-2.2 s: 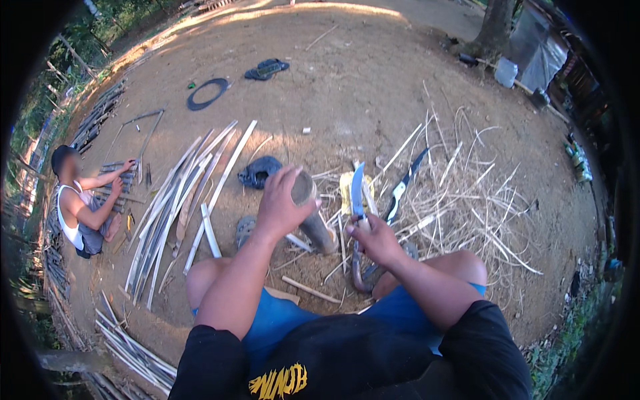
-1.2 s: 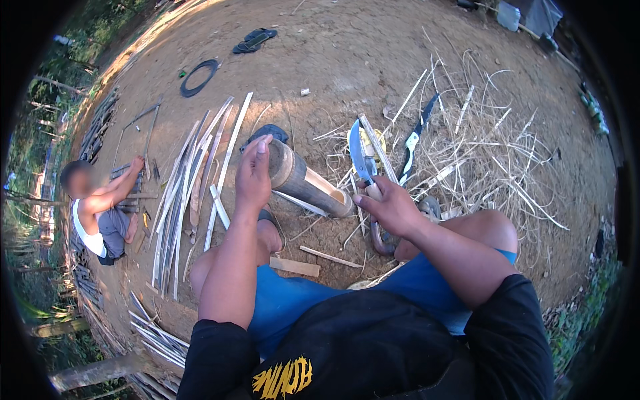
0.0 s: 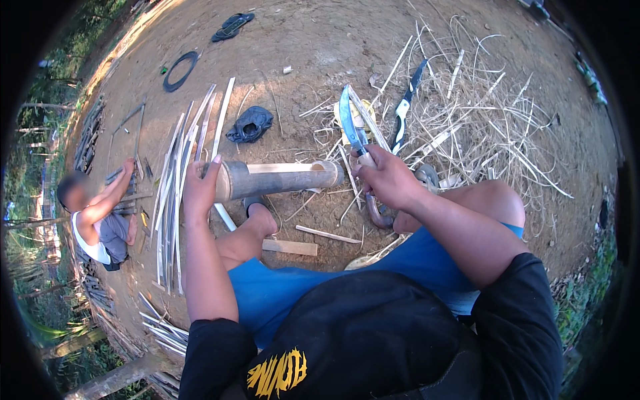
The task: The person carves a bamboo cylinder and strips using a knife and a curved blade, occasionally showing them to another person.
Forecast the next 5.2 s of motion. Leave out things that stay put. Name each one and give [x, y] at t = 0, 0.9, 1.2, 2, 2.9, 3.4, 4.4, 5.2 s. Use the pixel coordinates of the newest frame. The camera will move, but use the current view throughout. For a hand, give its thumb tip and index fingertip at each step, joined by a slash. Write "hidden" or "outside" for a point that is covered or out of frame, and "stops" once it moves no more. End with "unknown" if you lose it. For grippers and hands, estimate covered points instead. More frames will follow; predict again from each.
carved bamboo cylinder: [274, 179] [316, 215] [321, 216] [316, 200] [315, 201] [316, 200] [312, 201] [309, 201]
curved knife with pale handle: [351, 128] [357, 140] [353, 169] [339, 181] [338, 178] [336, 177] [338, 169] [334, 176]
left hand: [216, 158]/[206, 164] [324, 264]/[287, 230] [337, 275]/[308, 245] [330, 271]/[308, 238] [328, 274]/[304, 243] [329, 271]/[306, 240] [320, 275]/[298, 243] [318, 270]/[296, 242]
right hand: [357, 169]/[356, 158] [361, 172]/[362, 152] [356, 185]/[357, 178] [348, 189]/[347, 184] [345, 185]/[344, 183] [341, 185]/[342, 183] [345, 179]/[344, 176] [341, 185]/[341, 183]

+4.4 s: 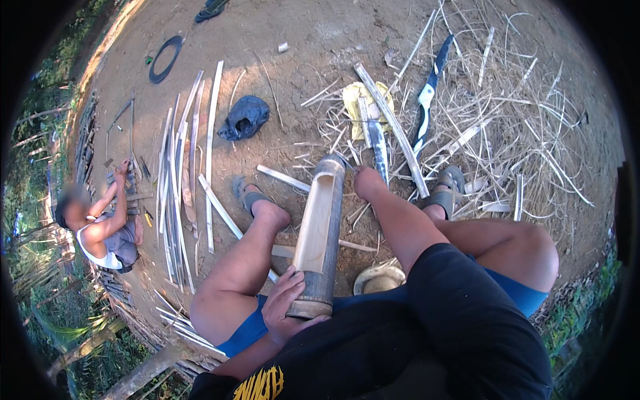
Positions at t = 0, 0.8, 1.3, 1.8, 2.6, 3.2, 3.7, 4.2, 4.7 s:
carved bamboo cylinder: [320, 233] [316, 234] [305, 245] [337, 240] [308, 178] [285, 167] [292, 168] [286, 176] [278, 195]
curved knife with pale handle: [349, 166] [345, 177] [371, 163] [368, 90] [345, 69] hidden hidden hidden [373, 136]
left hand: [330, 317]/[305, 286] [328, 314]/[303, 285] [336, 302]/[311, 272] [362, 254]/[332, 216] [292, 133]/[288, 112] [235, 118]/[242, 118] [249, 111]/[255, 113] [266, 116]/[260, 108] [250, 131]/[244, 138]
right hand: [357, 178]/[356, 173] [354, 189]/[354, 184] [376, 189]/[374, 183] [377, 113]/[372, 93] [338, 107]/[338, 97] [560, 58]/[561, 59] unknown

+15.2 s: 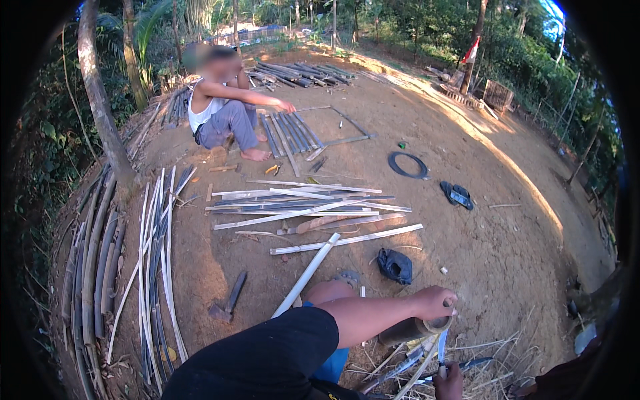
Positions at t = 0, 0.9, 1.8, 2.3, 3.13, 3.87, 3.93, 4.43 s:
curved knife with pale handle: [441, 353] [440, 354] [437, 353] [437, 355] [435, 356] [462, 355] [476, 363] hidden
left hand: [453, 313]/[452, 301] [451, 303]/[451, 304] [457, 316]/[449, 307] [455, 313]/[450, 307] [452, 308]/[446, 304] [450, 299]/[444, 298] stops
right hand: [435, 373]/[444, 364] [436, 371]/[443, 365] [433, 376]/[441, 365] [432, 377]/[440, 366] [430, 378]/[440, 368] [461, 379]/[468, 370] [469, 382]/[476, 373] outside

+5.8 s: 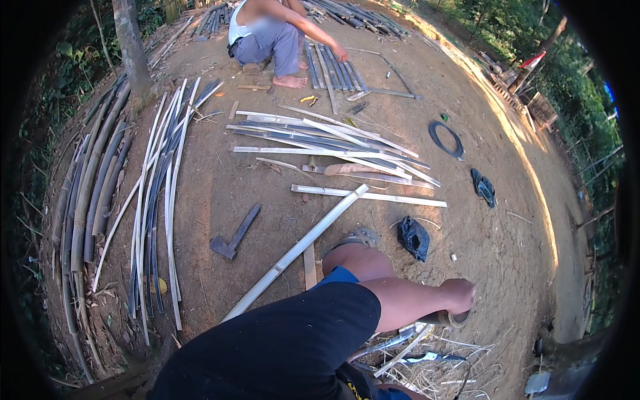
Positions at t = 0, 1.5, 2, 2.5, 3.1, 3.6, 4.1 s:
carved bamboo cylinder: [442, 318] [454, 313] [435, 301] [445, 322] [428, 345] [421, 336] [423, 341]
curved knife with pale handle: [465, 381] [455, 390] [436, 354] [461, 350] [475, 355] [472, 354] [465, 355]
left hand: [469, 299]/[465, 297] [467, 296]/[465, 292] [471, 288]/[459, 280] [482, 323]/[460, 315] [456, 246]/[460, 235] [345, 244]/[343, 246] [454, 315]/[456, 307]
right hand: outside outside/[451, 399] [426, 367]/[424, 366] [453, 358]/[445, 360] [452, 357]/[457, 356] [444, 355]/[445, 360] [437, 355]/[439, 360]

